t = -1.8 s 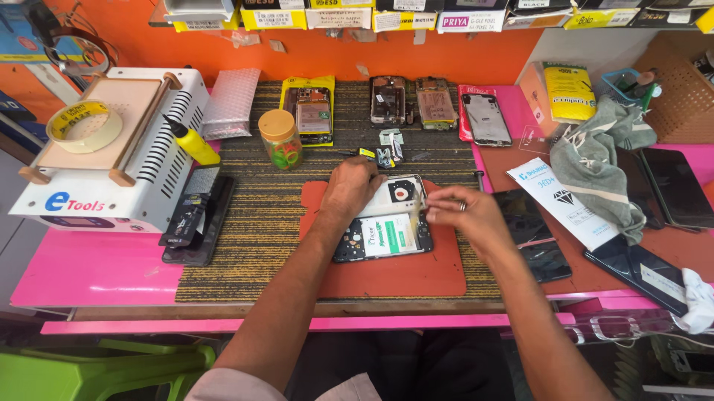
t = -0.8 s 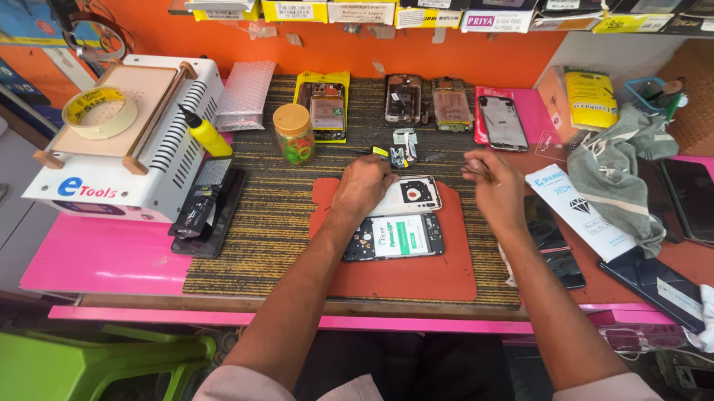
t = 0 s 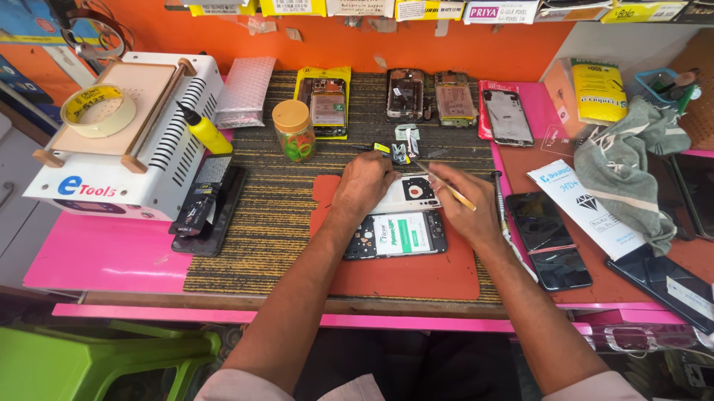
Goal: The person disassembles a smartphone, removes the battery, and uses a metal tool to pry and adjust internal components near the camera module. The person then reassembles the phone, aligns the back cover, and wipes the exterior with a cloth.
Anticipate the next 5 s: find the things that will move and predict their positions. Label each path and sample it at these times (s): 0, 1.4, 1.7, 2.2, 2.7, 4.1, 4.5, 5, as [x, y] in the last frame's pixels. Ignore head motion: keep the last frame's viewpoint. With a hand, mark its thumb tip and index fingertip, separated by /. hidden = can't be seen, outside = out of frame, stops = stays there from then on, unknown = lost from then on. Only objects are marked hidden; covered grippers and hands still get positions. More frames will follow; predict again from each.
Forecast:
thin metal pry tool: [448, 188] [438, 201] stops
right hand: [437, 184]/[432, 167] [430, 197]/[423, 185] stops

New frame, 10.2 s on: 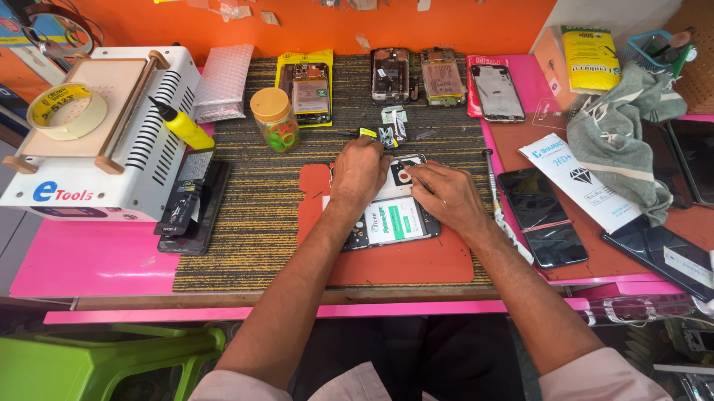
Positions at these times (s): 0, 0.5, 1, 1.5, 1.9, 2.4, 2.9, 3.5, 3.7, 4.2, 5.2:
left hand: [388, 159]/[379, 156] [389, 159]/[380, 156] [389, 159]/[380, 155] [384, 160]/[384, 158] [384, 160]/[382, 157] [369, 158]/[379, 152] [368, 159]/[379, 151] [369, 159]/[380, 153] [376, 160]/[380, 153] stops

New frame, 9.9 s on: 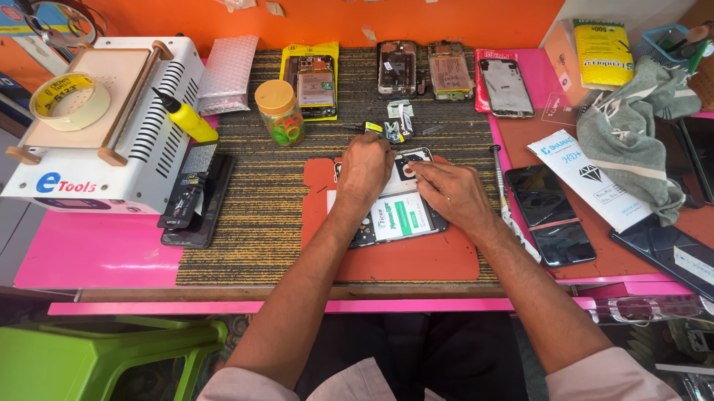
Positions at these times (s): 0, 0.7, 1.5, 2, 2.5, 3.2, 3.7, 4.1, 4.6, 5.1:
left hand: [391, 153]/[387, 151] [392, 153]/[387, 152] [397, 152]/[389, 151] [395, 151]/[387, 151] [378, 153]/[376, 151] [380, 174]/[380, 170] stops
right hand: [420, 178]/[413, 165] [420, 179]/[414, 166] [421, 179]/[415, 165] [423, 179]/[416, 166] [426, 171]/[423, 153] [413, 179]/[403, 161] stops

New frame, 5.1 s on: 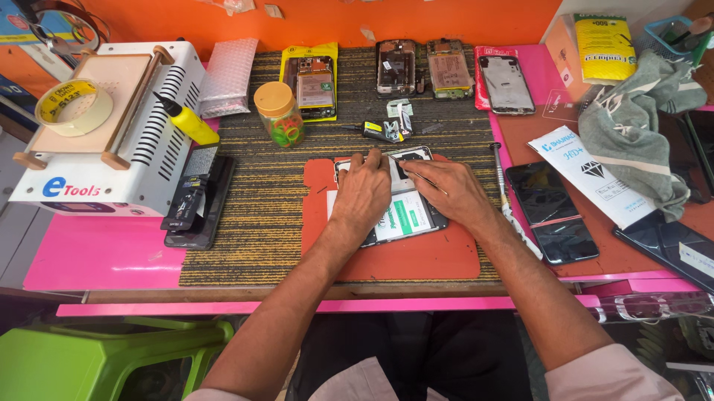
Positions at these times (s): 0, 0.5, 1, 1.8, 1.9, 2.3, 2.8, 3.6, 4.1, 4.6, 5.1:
left hand: [378, 178]/[378, 165] [379, 179]/[381, 163] [379, 177]/[379, 159] [384, 177]/[385, 157] [384, 176]/[387, 156] stops

